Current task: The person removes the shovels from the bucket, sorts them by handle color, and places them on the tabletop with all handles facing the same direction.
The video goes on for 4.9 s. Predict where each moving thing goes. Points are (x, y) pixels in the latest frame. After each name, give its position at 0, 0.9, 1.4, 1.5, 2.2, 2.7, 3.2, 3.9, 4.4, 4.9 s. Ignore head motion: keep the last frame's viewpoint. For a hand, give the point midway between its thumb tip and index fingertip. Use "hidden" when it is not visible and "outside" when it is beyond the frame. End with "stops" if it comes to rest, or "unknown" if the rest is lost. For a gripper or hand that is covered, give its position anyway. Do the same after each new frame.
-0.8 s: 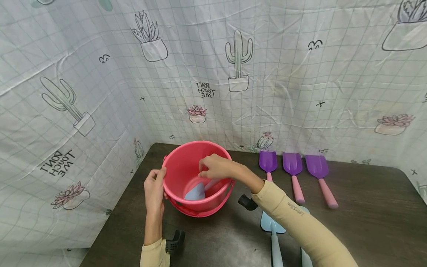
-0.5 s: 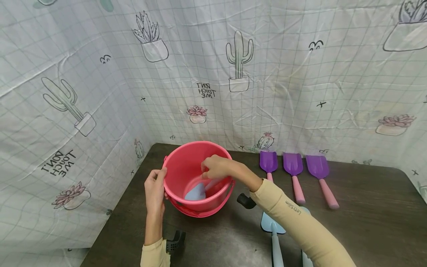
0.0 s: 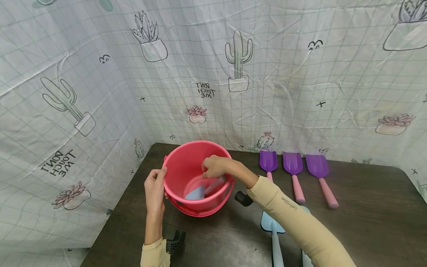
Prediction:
light blue toy shovel: (202, 191) (200, 194) (199, 194) (199, 194) (197, 194) (195, 186) (195, 178) (199, 167) (204, 160) (213, 153)
right hand: (213, 178) (212, 191) (216, 191) (215, 192) (212, 191) (208, 181) (211, 175) (213, 170) (217, 165) (224, 160)

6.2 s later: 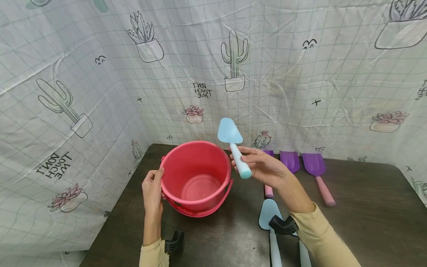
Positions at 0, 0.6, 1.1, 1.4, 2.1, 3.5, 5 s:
light blue toy shovel: (234, 148) (244, 146) (256, 151) (262, 154) (282, 159) (298, 167) (316, 179)
right hand: (241, 152) (252, 151) (266, 156) (273, 158) (292, 165) (308, 173) (325, 184)

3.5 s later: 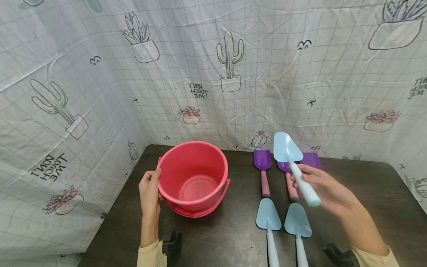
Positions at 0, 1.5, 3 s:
light blue toy shovel: (294, 166) (311, 178) (329, 209)
right hand: (304, 172) (320, 184) (341, 214)

